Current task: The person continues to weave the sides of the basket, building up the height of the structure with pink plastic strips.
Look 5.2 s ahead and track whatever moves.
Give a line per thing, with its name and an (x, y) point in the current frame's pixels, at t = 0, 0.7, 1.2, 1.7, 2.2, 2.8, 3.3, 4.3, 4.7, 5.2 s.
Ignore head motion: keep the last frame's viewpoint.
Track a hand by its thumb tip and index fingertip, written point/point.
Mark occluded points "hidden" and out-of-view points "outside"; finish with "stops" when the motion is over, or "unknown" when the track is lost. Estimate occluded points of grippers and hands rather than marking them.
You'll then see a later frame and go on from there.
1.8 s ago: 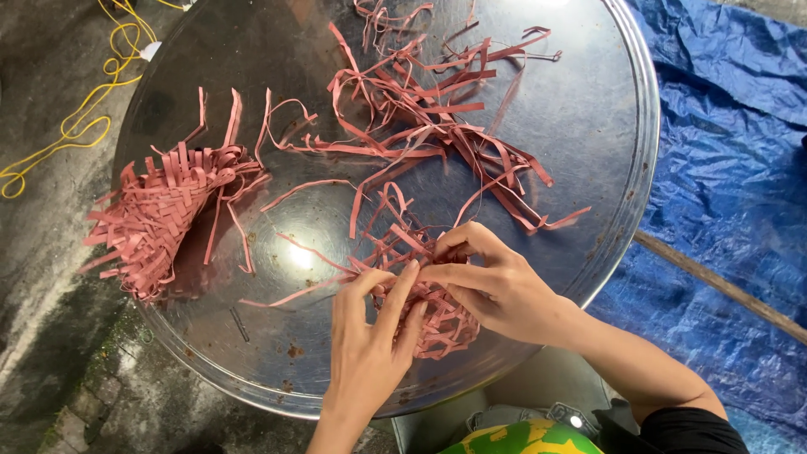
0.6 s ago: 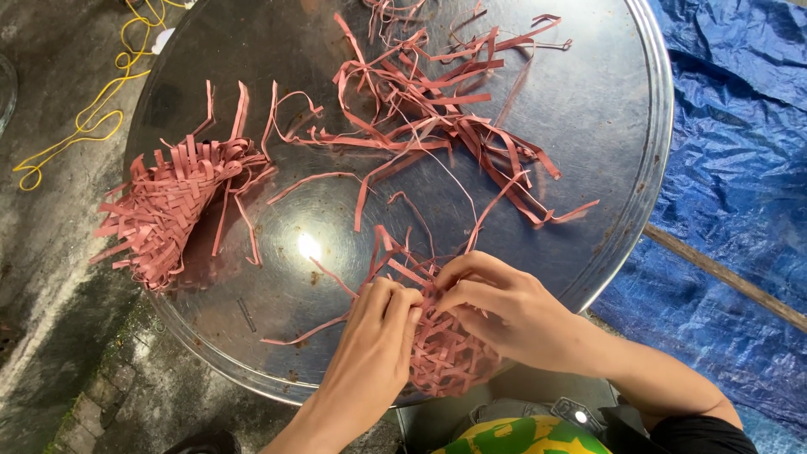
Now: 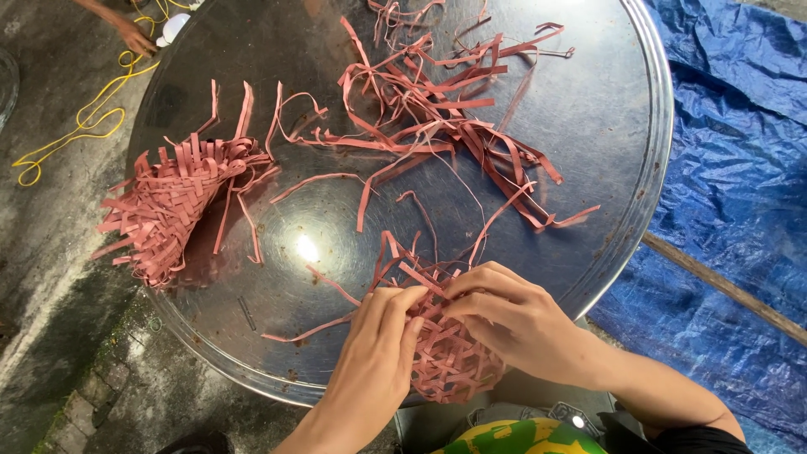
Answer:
pink open-weave basket: (448, 344) (441, 355) (436, 347) (414, 296) (417, 291) (431, 282) (428, 275) (428, 285) (429, 284) (452, 288)
left hand: (419, 324)/(427, 292) (417, 335)/(432, 302) (409, 339)/(427, 305) (405, 315)/(422, 290) (400, 312)/(420, 296) (463, 340)/(437, 293) (462, 329)/(433, 287) (409, 291)/(405, 260) (430, 295)/(421, 265) (500, 375)/(451, 320)
right hand: (457, 314)/(446, 317) (447, 321)/(437, 319) (442, 321)/(430, 314) (434, 286)/(438, 283) (443, 283)/(448, 278) (465, 268)/(470, 268) (452, 291)/(455, 271) (455, 263)/(449, 257) (444, 280)/(441, 263) (521, 284)/(530, 253)

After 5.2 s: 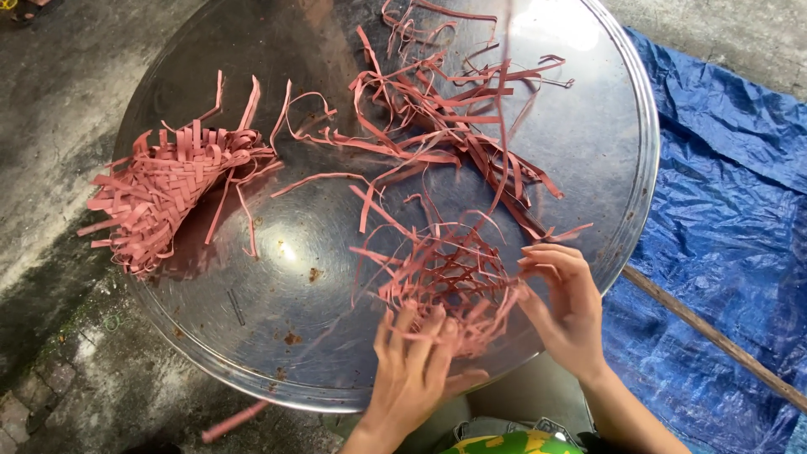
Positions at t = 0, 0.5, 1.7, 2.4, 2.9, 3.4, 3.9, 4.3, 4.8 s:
pink open-weave basket: (454, 290) (442, 284) (436, 278) (452, 283) (455, 284) (467, 279) (462, 274) (460, 285) (459, 291)
left hand: (492, 378)/(452, 320) (471, 349)/(491, 327) (450, 343)/(393, 252) (473, 335)/(438, 260) (469, 346)/(416, 283) (475, 331)/(442, 268) (457, 322)/(442, 253) (443, 337)/(441, 271) (431, 329)/(445, 277)
right hand: (522, 288)/(532, 259) (492, 294)/(482, 248) (475, 261)/(484, 217) (459, 275)/(465, 264) (478, 246)/(482, 248) (500, 242)/(500, 239) (496, 234)/(496, 231) (515, 240)/(517, 229) (480, 255)/(472, 240)

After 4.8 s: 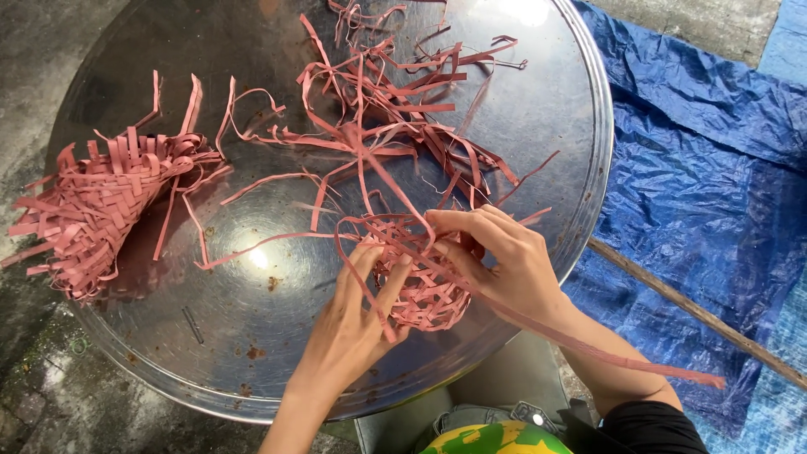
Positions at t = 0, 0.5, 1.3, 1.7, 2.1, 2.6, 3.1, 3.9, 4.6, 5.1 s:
pink open-weave basket: (422, 277) (425, 278) (427, 280) (430, 288) (434, 293) (435, 294) (443, 296) (434, 312) stops
left hand: (401, 319)/(408, 264) (404, 317)/(416, 257) (411, 323)/(409, 249) (411, 335)/(420, 261) (417, 343)/(409, 248) (412, 342)/(430, 261) (407, 346)/(433, 268) (407, 368)/(430, 298) (392, 361)/(428, 327) (407, 353)/(432, 324)
right hand: (439, 239)/(430, 224) (447, 247)/(435, 240) (436, 254)/(436, 256) (444, 252)/(436, 248) (442, 258)/(457, 249) (452, 244)/(463, 241) (460, 222)/(467, 249) (451, 296)/(457, 283) (454, 293)/(453, 292) (463, 317)/(444, 299)

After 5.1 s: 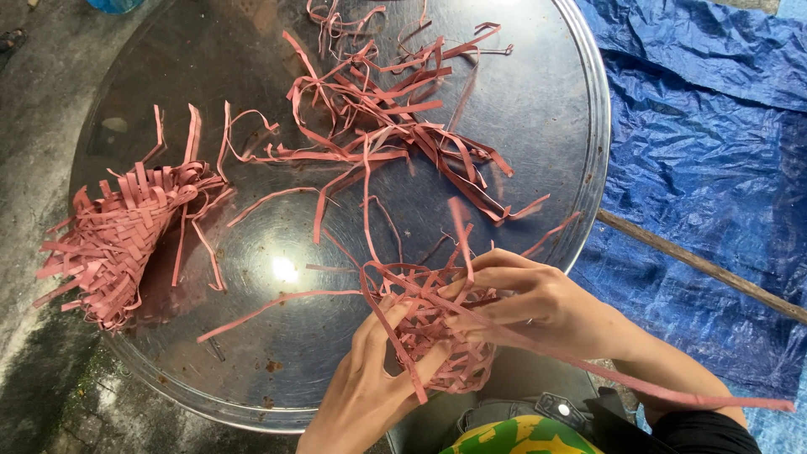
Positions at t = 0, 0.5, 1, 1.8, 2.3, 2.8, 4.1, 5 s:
pink open-weave basket: (440, 334) (443, 330) (443, 333) (441, 331) (432, 314) (437, 315) (422, 336) (434, 333)
left hand: (426, 371)/(446, 344) (430, 377)/(447, 344) (418, 374)/(448, 349) (422, 371)/(436, 327) (422, 364)/(417, 315) (427, 361)/(425, 321) (444, 375)/(390, 317) (404, 359)/(422, 316)
right hand: (473, 339)/(452, 322) (472, 301)/(467, 303) (463, 313)/(508, 309) (459, 310)/(461, 307) (484, 324)/(474, 280) (402, 179)/(403, 197) (430, 324)/(403, 314) (429, 317)/(439, 321)

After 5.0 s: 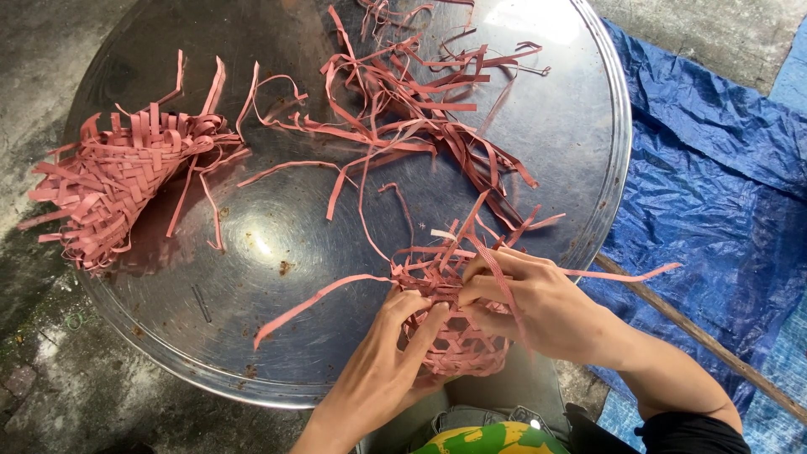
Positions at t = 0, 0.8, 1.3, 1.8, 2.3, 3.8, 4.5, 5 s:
pink open-weave basket: (455, 324) (457, 317) (455, 319) (453, 318) (447, 315) (435, 322) (442, 326) (444, 327)
left hand: (410, 348)/(445, 306) (428, 353)/(439, 306) (456, 369)/(440, 309) (462, 375)/(414, 280) (451, 377)/(418, 277) (468, 374)/(422, 290) (473, 366)/(432, 292) (470, 369)/(436, 297)
right hand: (459, 306)/(467, 311) (477, 298)/(486, 303) (467, 313)/(466, 297) (491, 300)/(473, 302) (481, 305)/(470, 294) (451, 283)/(461, 289) (436, 293)/(474, 299) (452, 289)/(467, 299)

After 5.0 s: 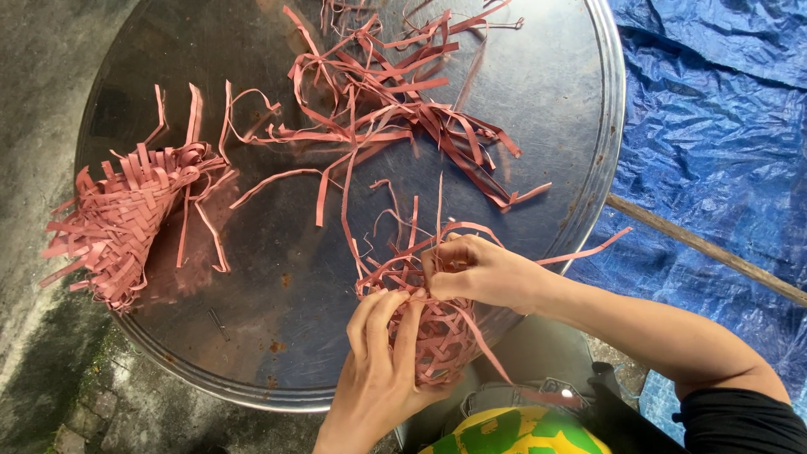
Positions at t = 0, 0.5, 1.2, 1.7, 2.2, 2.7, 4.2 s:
pink open-weave basket: (429, 328) (430, 329) (423, 335) (420, 342) (420, 343) (415, 341) (381, 323)
left hand: (465, 365)/(415, 298) (462, 369)/(416, 303) (403, 317)/(407, 306) (405, 324)/(407, 314) (454, 398)/(405, 305) (448, 393)/(400, 312) (430, 347)/(373, 312)
right hand: (432, 287)/(447, 296) (425, 290)/(432, 300) (439, 317)/(435, 301) (428, 324)/(430, 319) (434, 321)/(427, 317) (448, 291)/(455, 274) (402, 275)/(389, 307)

